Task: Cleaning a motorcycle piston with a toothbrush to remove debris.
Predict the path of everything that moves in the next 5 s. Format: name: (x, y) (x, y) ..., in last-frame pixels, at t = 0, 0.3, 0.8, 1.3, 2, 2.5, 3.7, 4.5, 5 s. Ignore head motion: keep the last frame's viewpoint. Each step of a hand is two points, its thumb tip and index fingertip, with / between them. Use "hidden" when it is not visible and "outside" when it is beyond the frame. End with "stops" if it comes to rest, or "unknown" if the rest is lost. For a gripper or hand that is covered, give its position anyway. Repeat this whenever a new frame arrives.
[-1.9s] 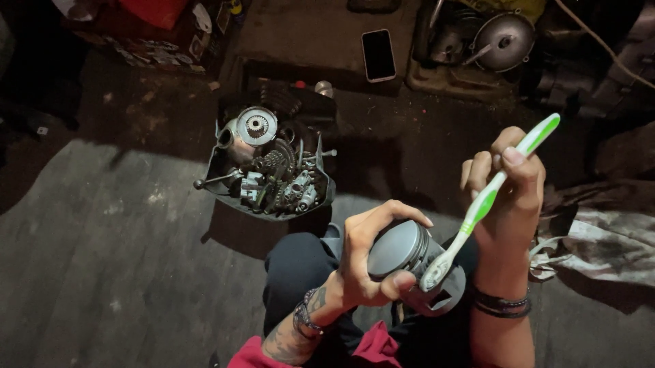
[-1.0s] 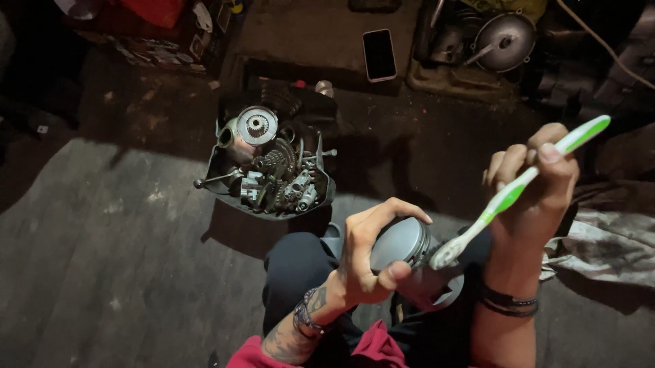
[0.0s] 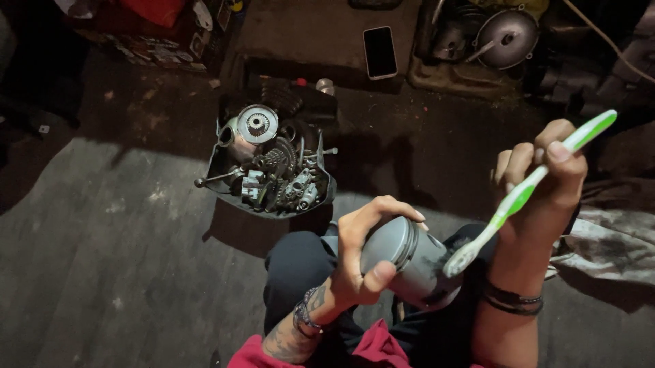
gray metal piston: (411, 264) (411, 254) (408, 250) (405, 237) (406, 209) (417, 223) (467, 214) stops
green and white toothbrush: (529, 186) (518, 192) (536, 185) (533, 182) (539, 174) (544, 145) (511, 150) (506, 149) (506, 153)
left hand: (397, 266)/(418, 220) (397, 257)/(415, 208) (396, 253)/(410, 205) (382, 236)/(401, 191) (381, 225)/(390, 172) (370, 194)/(401, 174) (455, 261)/(427, 185) (452, 259)/(427, 191) (445, 257)/(425, 195)
right hand: (558, 149)/(551, 161) (545, 157)/(541, 166) (562, 150)/(557, 161) (563, 149)/(555, 161) (574, 146)/(566, 155) (607, 174)/(586, 137) (590, 190)/(544, 157) (585, 188)/(543, 157) (584, 192)/(542, 165)

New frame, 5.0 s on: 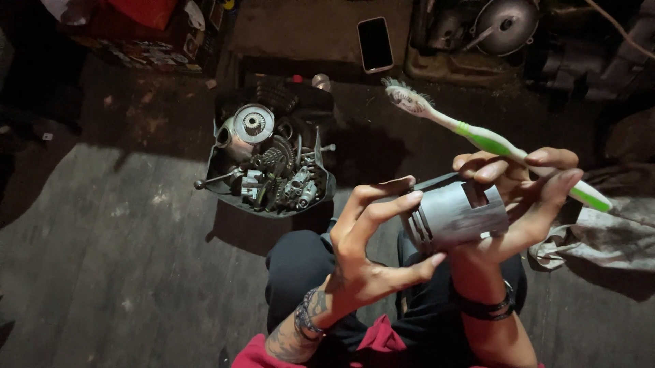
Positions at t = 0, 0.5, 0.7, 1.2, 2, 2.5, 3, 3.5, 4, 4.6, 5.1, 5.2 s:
gray metal piston: (454, 213) (459, 211) (463, 211) (450, 227) (423, 241) (400, 252) (384, 290) (389, 296) (384, 295) (362, 305) stops
green and white toothbrush: (498, 146) (503, 144) (503, 142) (482, 160) (603, 149) (543, 181) (545, 285) (499, 272) (509, 283) (483, 286) (486, 306) (492, 278)
left hand: (438, 256)/(414, 193) (445, 260)/(420, 189) (447, 261)/(422, 189) (444, 293)/(428, 184) (406, 314)/(425, 177) (372, 288)/(385, 201) (366, 333)/(397, 258) (375, 340)/(381, 243) (379, 347)/(371, 241) (342, 344)/(363, 253) (349, 341)/(370, 251) (345, 342)/(371, 252)
right hand: (581, 185)/(537, 157) (585, 181)/(538, 152) (586, 178)/(540, 150) (577, 176)/(521, 164) outside/(647, 174) (591, 214)/(579, 184) (592, 282)/(568, 290) (532, 270)/(512, 265) (531, 286)/(518, 279) (507, 284)/(494, 286) (509, 303)/(493, 298) (511, 280)/(499, 275)

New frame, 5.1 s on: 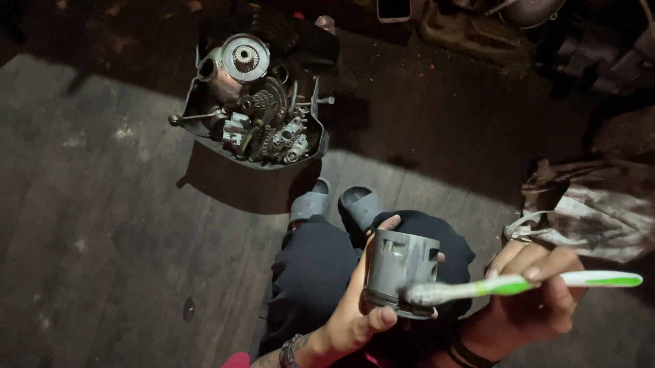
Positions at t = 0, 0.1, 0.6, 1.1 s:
green and white toothbrush: (523, 284) (532, 257) (531, 292) (548, 275)
left hand: (396, 317)/(398, 215) (395, 318)/(402, 216) (396, 317)/(398, 218) (388, 306)/(401, 226)
right hand: (551, 285)/(532, 277) (556, 261)/(540, 254) (563, 297)/(539, 292) (578, 278)/(559, 273)

